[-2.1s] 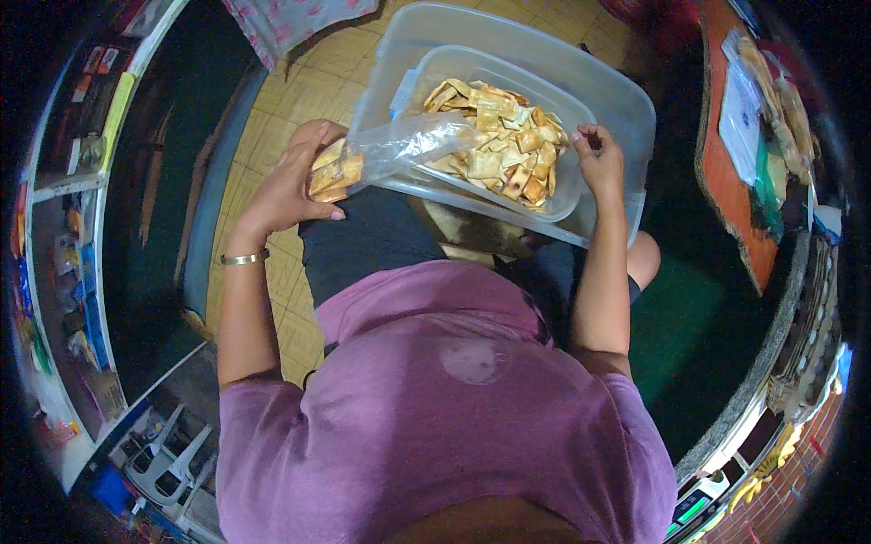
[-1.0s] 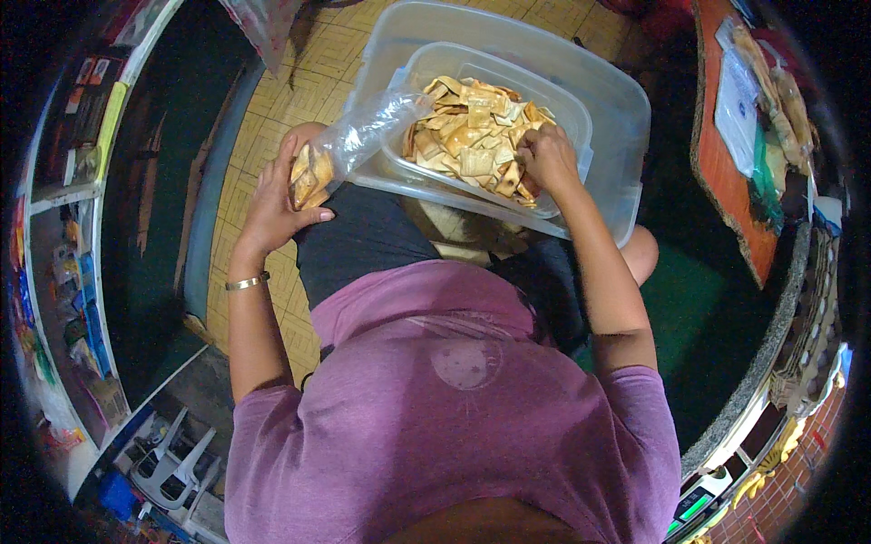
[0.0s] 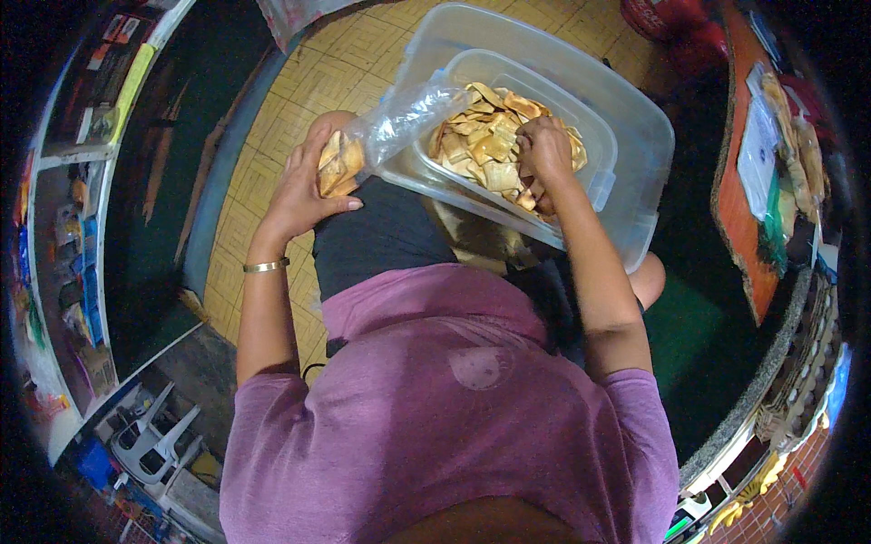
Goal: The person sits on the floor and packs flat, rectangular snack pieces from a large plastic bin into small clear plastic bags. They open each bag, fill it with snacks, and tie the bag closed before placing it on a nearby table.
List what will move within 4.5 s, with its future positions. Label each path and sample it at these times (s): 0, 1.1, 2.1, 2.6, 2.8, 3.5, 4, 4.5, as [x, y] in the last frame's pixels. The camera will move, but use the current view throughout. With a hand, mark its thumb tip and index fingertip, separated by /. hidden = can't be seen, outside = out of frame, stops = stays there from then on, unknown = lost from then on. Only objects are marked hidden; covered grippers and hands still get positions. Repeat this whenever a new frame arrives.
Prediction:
small clear plastic bag of crackers: [370, 143] [372, 143] [379, 144] [375, 144] [369, 141] [369, 141] [389, 138] [389, 138]
small bunch of flat rectangular crackers: hidden hidden hidden hidden hidden hidden [554, 122] [567, 138]
left hand: [356, 207]/[327, 122] [359, 205]/[327, 126] [360, 208]/[322, 121] [358, 212]/[319, 120] [354, 210]/[311, 119] [354, 204]/[309, 115] [346, 175]/[295, 102] [466, 184]/[470, 140]
right hand: [523, 142]/[521, 131] [514, 151]/[508, 138] [582, 159]/[587, 147] [537, 147]/[545, 131] [537, 132]/[542, 129] [531, 130]/[538, 120] [573, 129]/[575, 130] [579, 153]/[587, 146]

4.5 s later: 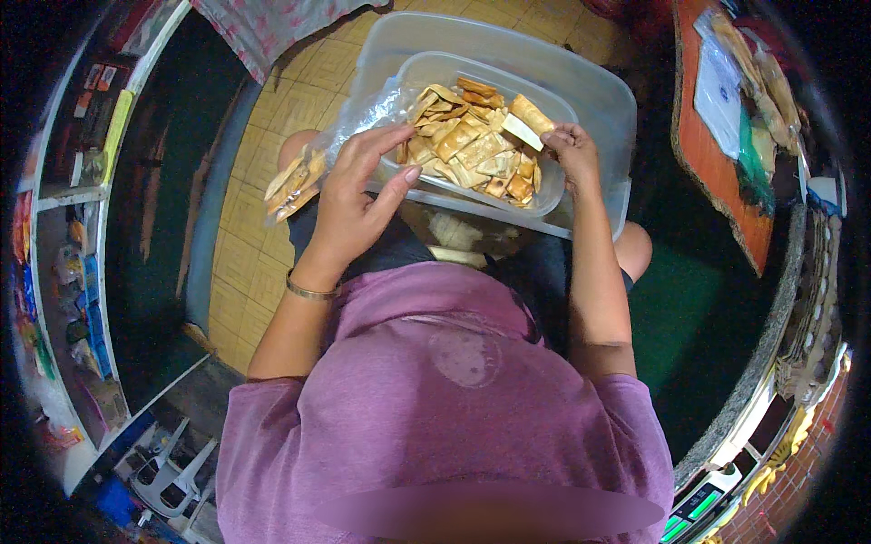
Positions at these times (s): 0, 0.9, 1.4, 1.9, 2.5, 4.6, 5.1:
small clear plastic bag of crackers: [327, 152] [327, 152] [327, 152] [327, 152] [327, 152] [313, 145] [304, 148]
small bunch of flat rectangular crackers: [528, 122] hidden hidden hidden hidden [433, 89] [420, 94]
left hand: [414, 173]/[410, 131] [355, 154]/[347, 123] [345, 154]/[337, 122] [309, 147]/[298, 119] [286, 149]/[271, 127] [393, 102]/[410, 92] [391, 107]/[390, 106]
right hand: [541, 135]/[549, 127] [515, 166]/[506, 156] [502, 130]/[501, 119] [503, 170]/[520, 164] [495, 165]/[497, 141] [418, 110]/[403, 75] [396, 122]/[392, 77]

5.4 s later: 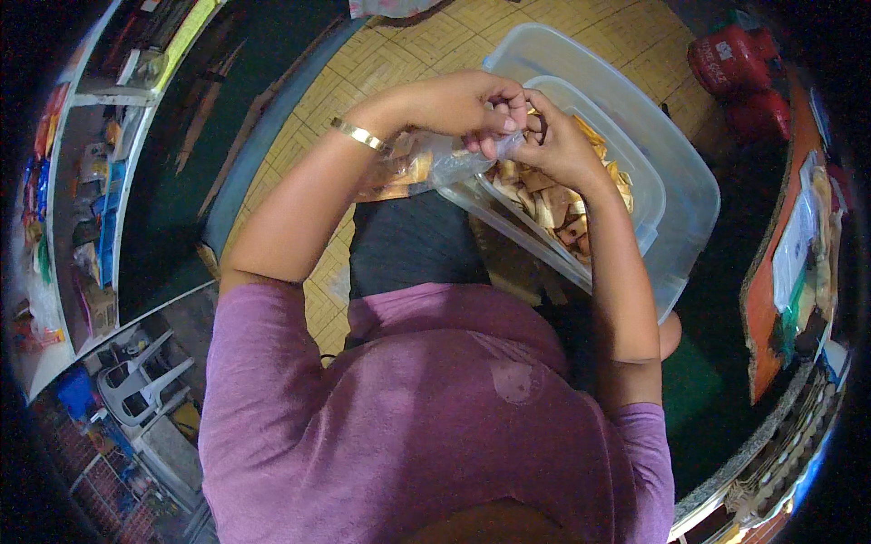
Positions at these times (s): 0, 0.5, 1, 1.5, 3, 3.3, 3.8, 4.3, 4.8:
small clear plastic bag of crackers: [431, 163] [383, 165] [378, 180] [359, 181] [386, 189] [386, 184] [367, 189] stops
small bunch of flat rectangular crackers: [533, 125] [475, 154] [488, 181] [465, 191] hidden hidden hidden hidden hidden
left hand: [520, 126]/[519, 127] [482, 168]/[462, 129] [469, 189]/[453, 148] [446, 179]/[432, 149] [470, 232]/[482, 200] [468, 233]/[478, 208] [444, 225]/[446, 196] [451, 250]/[467, 214] [450, 257]/[465, 218]
right hand: [504, 147]/[506, 92] [475, 174]/[482, 135] [471, 195]/[484, 150] [460, 209]/[467, 171] [473, 214]/[483, 188] [471, 217]/[475, 198] [459, 227]/[457, 199] [460, 229]/[431, 182] [463, 236]/[409, 199]

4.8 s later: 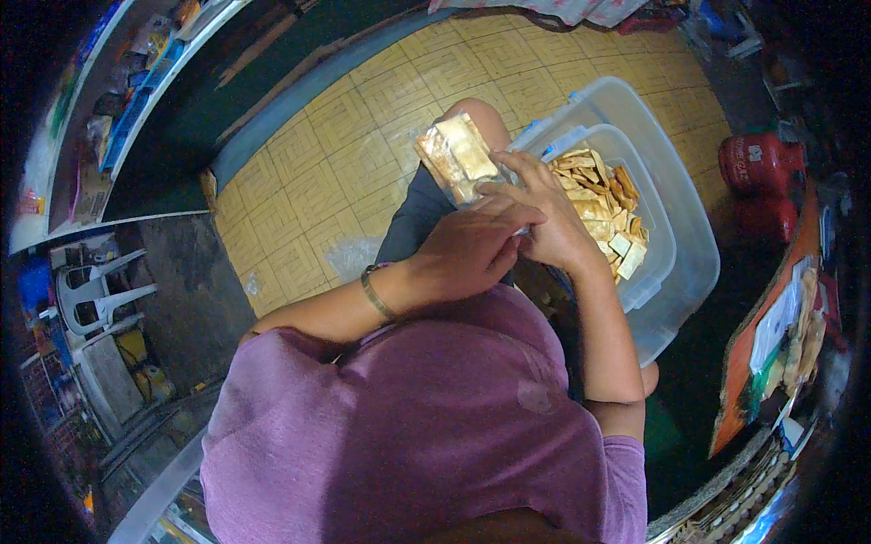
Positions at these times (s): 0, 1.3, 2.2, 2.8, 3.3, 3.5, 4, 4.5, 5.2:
small clear plastic bag of crackers: [463, 160] [463, 154] [464, 147] [458, 149] [452, 145] [450, 148] [451, 150] [467, 153] [470, 153]
left hand: [512, 245]/[540, 214] [468, 193]/[469, 184] [469, 195]/[466, 181] [464, 194]/[464, 176] [452, 196]/[455, 174] [444, 197]/[451, 176] [453, 198]/[462, 182] [462, 198]/[474, 184] [458, 194]/[467, 174]
right hand: [514, 234]/[484, 183] [499, 196]/[489, 165] [491, 192]/[491, 172] [496, 193]/[494, 175] [479, 193]/[473, 171] [489, 200]/[471, 173] [491, 197]/[473, 174] [488, 212]/[486, 170] [482, 207]/[477, 170]

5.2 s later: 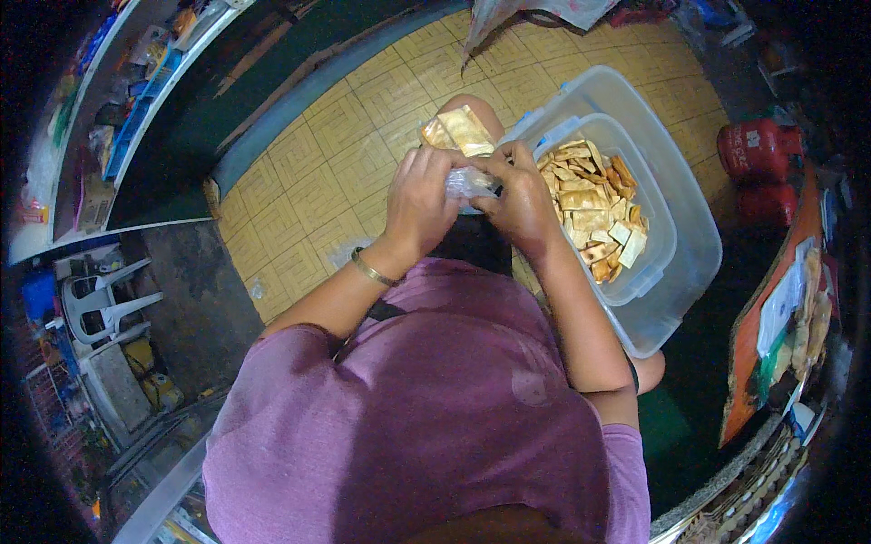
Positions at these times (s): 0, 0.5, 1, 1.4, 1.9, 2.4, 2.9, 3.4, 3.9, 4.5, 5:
small clear plastic bag of crackers: [463, 146] [466, 154] [461, 146] [497, 127] [646, 213] [661, 224] [703, 222] [741, 299] [683, 268] [646, 281] [696, 264]
left hand: [452, 185]/[459, 165] [467, 207]/[472, 188] [474, 217]/[485, 193] [489, 104]/[512, 90] [667, 156]/[688, 144] [694, 163]/[709, 159] [781, 163]/[782, 158] [686, 239]/[728, 152] [730, 264]/[708, 261] [727, 295]/[721, 301] [724, 267]/[734, 260]
right hand: [478, 199]/[470, 161] [497, 183]/[492, 153] [484, 167]/[494, 144] [541, 116]/[544, 91] [768, 190]/[768, 164] [703, 236]/[728, 212] [777, 219]/[779, 209] [809, 285]/[814, 274] [819, 203]/[814, 202] [724, 333]/[778, 276] [741, 336]/[743, 329]

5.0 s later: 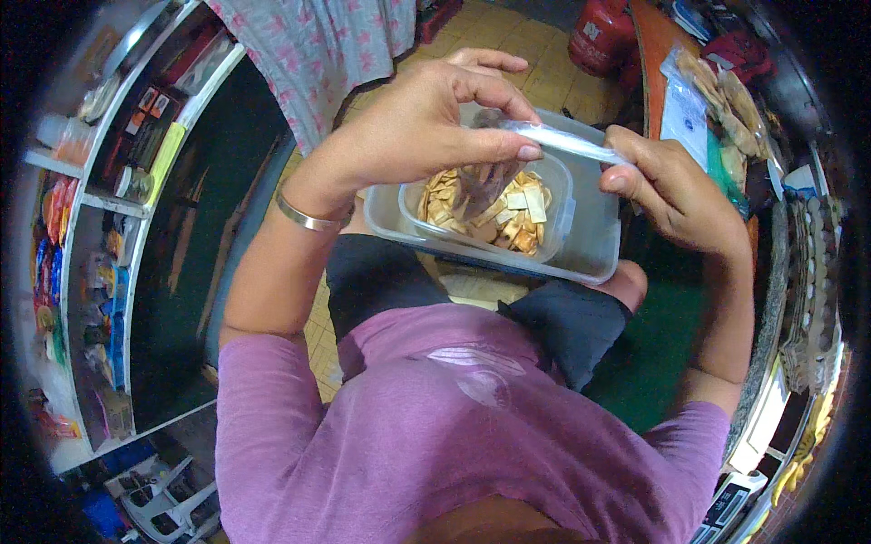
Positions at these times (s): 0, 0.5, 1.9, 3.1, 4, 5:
small clear plastic bag of crackers: [493, 174] [542, 323] [521, 266] [513, 259] [510, 243] [506, 236]
left hand: [512, 152]/[523, 137] [595, 256]/[604, 234] [512, 220]/[508, 208] [501, 225]/[519, 216] [497, 222]/[486, 182] [520, 209]/[518, 186]
right hand: [596, 179]/[609, 172] [605, 165]/[571, 172] [524, 197]/[533, 195] [527, 237]/[546, 219] [533, 231]/[519, 205] [531, 211]/[534, 193]

